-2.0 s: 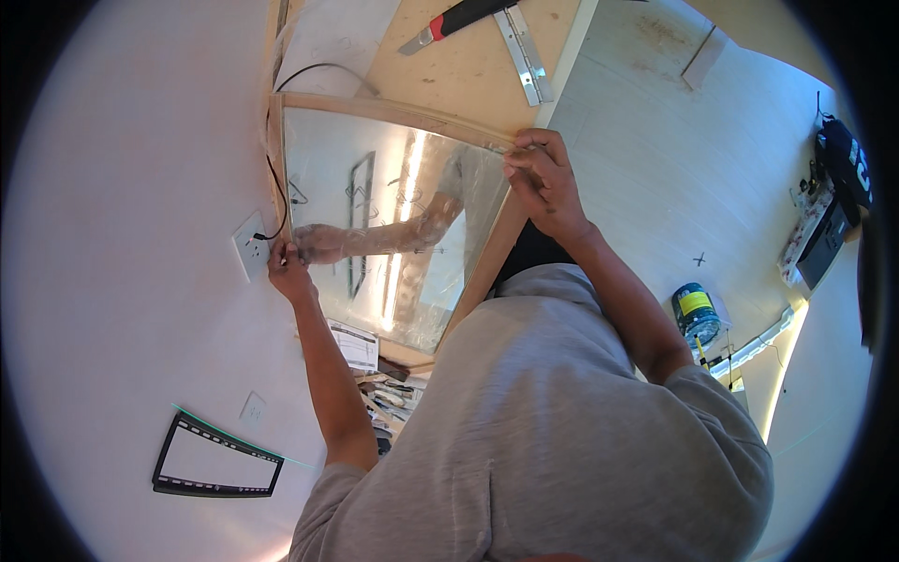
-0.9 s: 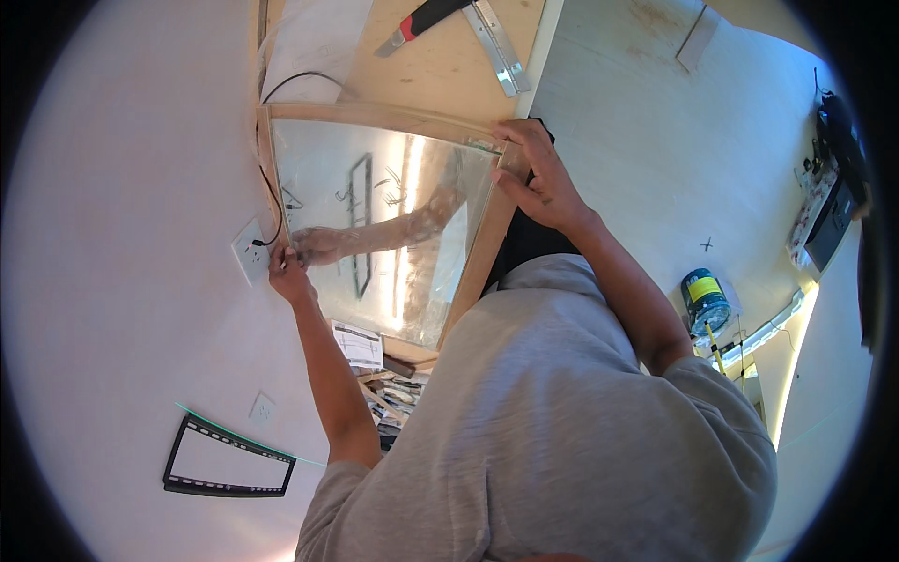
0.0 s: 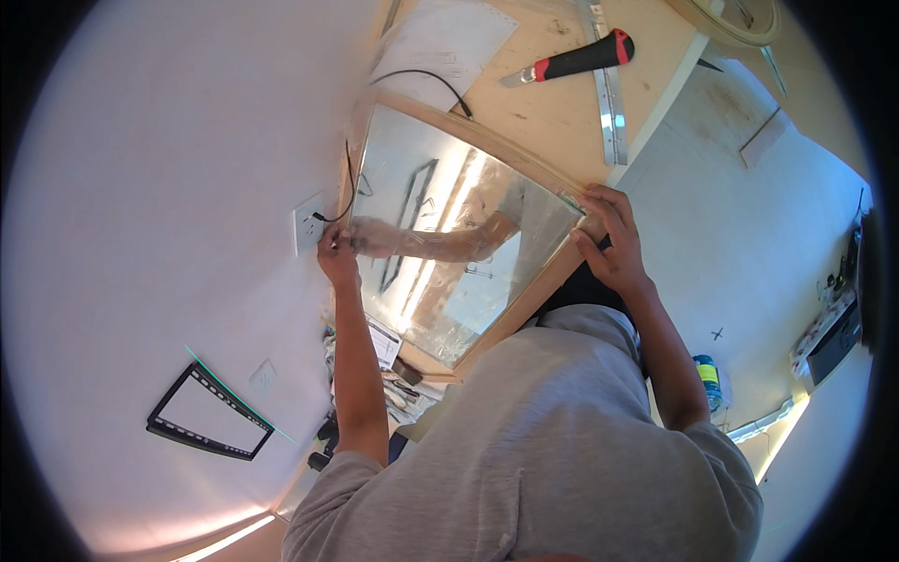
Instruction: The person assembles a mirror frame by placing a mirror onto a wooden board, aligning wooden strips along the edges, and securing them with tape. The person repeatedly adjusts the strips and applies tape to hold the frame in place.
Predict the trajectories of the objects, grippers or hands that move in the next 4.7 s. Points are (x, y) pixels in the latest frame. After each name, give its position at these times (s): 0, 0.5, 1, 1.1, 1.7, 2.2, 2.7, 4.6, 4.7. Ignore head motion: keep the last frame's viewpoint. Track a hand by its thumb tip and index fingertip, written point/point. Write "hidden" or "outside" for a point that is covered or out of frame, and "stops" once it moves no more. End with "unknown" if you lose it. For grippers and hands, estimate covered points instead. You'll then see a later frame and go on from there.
left hand: (345, 233)/(338, 225) (365, 297)/(350, 300) (381, 301)/(380, 306) (381, 301)/(379, 307) (378, 301)/(375, 306) (382, 307)/(373, 306) (381, 313)/(370, 306) (362, 324)/(355, 314) (362, 325)/(355, 315)
right hand: (580, 234)/(584, 200) (563, 196)/(562, 173) (517, 175)/(512, 155) (516, 174)/(512, 156) (518, 172)/(513, 160) (519, 170)/(515, 159) (520, 172)/(515, 162) (583, 250)/(594, 208) (583, 251)/(593, 210)

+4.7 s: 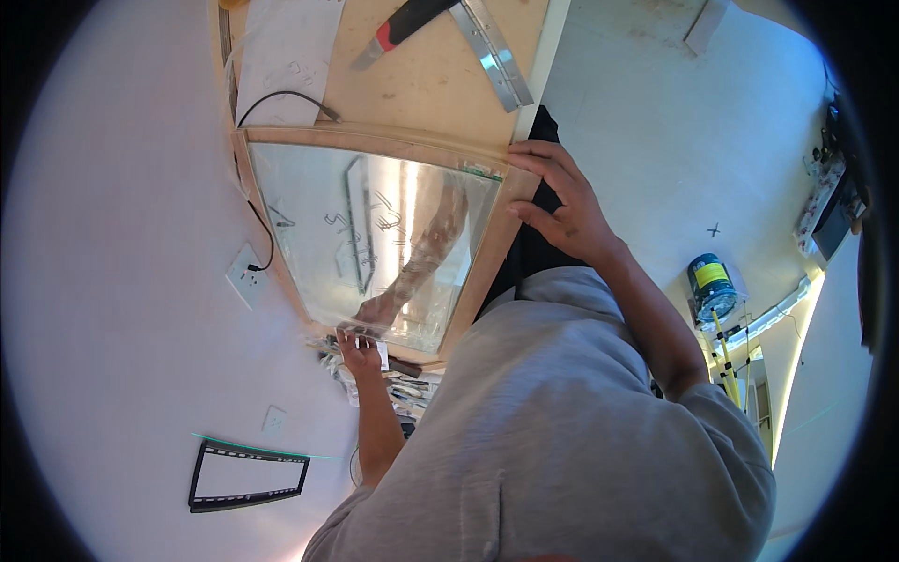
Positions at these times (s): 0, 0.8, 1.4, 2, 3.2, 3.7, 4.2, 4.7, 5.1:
long wide wooden strip: (483, 267) (483, 267) (485, 258) (471, 258) (486, 253) (476, 240) (473, 231) (479, 251) (480, 250)
left hand: (347, 334)/(339, 326) (347, 327)/(339, 323) (421, 348)/(410, 348) (458, 335)/(443, 341) (470, 339)/(465, 333) (457, 343)/(452, 336) (448, 337)/(443, 329) (368, 315)/(354, 310) (274, 168)/(249, 157)
right hand: (515, 208)/(511, 159) (514, 200)/(508, 154) (525, 149)/(521, 103) (519, 113)/(523, 56) (513, 125)/(511, 82) (519, 98)/(518, 54) (521, 135)/(519, 87) (520, 162)/(527, 117) (522, 178)/(532, 129)

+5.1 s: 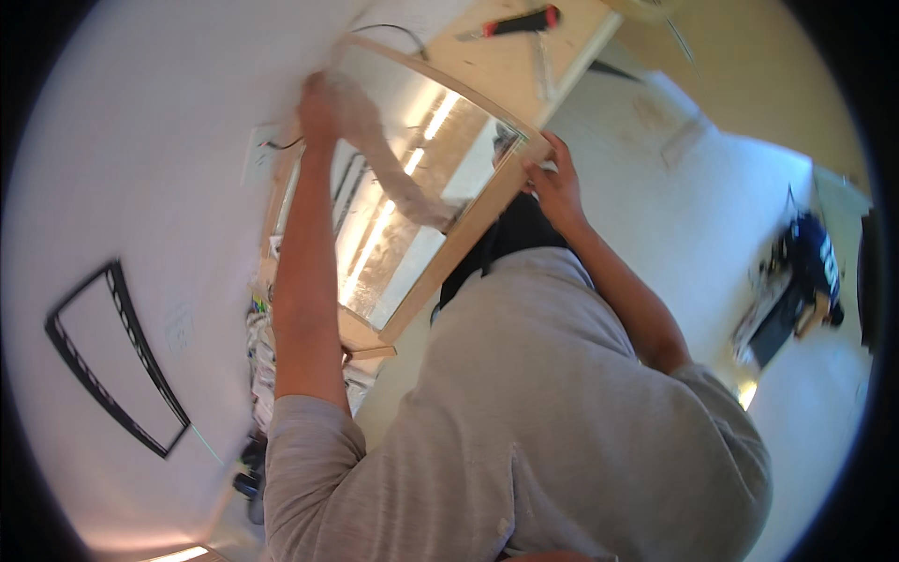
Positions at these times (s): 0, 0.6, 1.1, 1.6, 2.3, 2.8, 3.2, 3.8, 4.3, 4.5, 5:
long wide wooden strip: (462, 236) (461, 228) (461, 231) (460, 231) (458, 242) (459, 240) (461, 239) (466, 254) (471, 259) stops
long narrow wooden strip: (288, 157) (319, 72) (322, 68) (322, 67) (323, 69) (321, 69) (321, 71) (287, 172) stops
left hand: (338, 88)/(325, 70) (320, 73)/(316, 67) (321, 73)/(318, 67) (322, 72)/(319, 65) (322, 76)/(317, 70) (320, 80)/(317, 71) (320, 82)/(317, 74) (325, 85)/(321, 75) (330, 86)/(324, 76) stops
right hand: (528, 163)/(544, 135) (519, 167)/(533, 136) (518, 166)/(533, 136) (517, 165)/(532, 135) (513, 165)/(528, 136) (514, 167)/(528, 142) (516, 168)/(527, 146) (521, 164)/(538, 141) stops

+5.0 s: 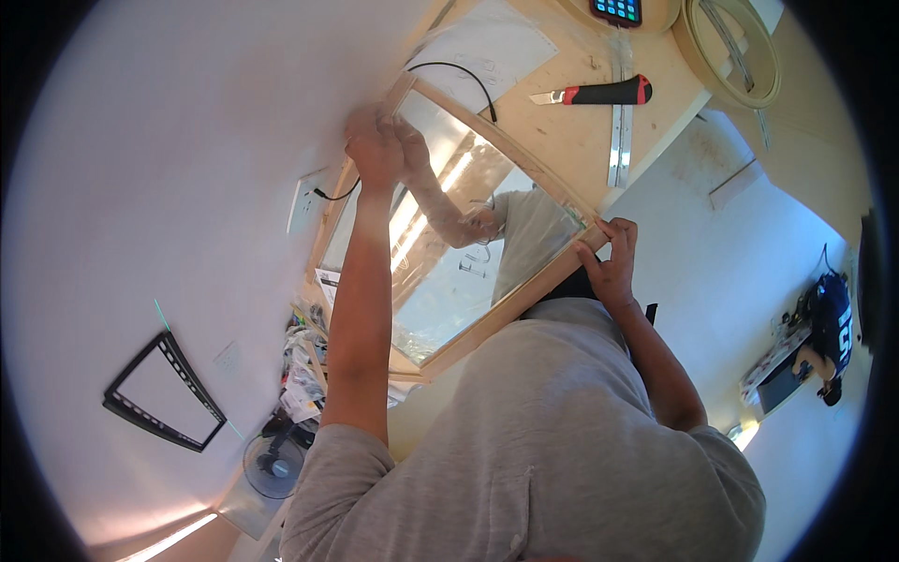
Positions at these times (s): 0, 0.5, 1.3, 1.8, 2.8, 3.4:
white printed instruction sheet: (327, 285) (327, 285) (346, 280) (314, 364) hidden hidden
long wide wooden strip: (511, 306) (522, 291) (507, 284) stops
long narrow wooden strip: (336, 204) (354, 168) (354, 168) (354, 168) (356, 144) (359, 141)
left hand: (385, 120)/(378, 106) (407, 254)/(384, 238) (354, 297)/(326, 289) (336, 366)/(327, 371) (472, 323)/(487, 310) (473, 317)/(486, 307)
right hand: (577, 247)/(600, 221) (596, 223)/(613, 202) (526, 170)/(526, 139) (438, 217)/(423, 201) (331, 235)/(316, 228) (336, 234)/(321, 224)

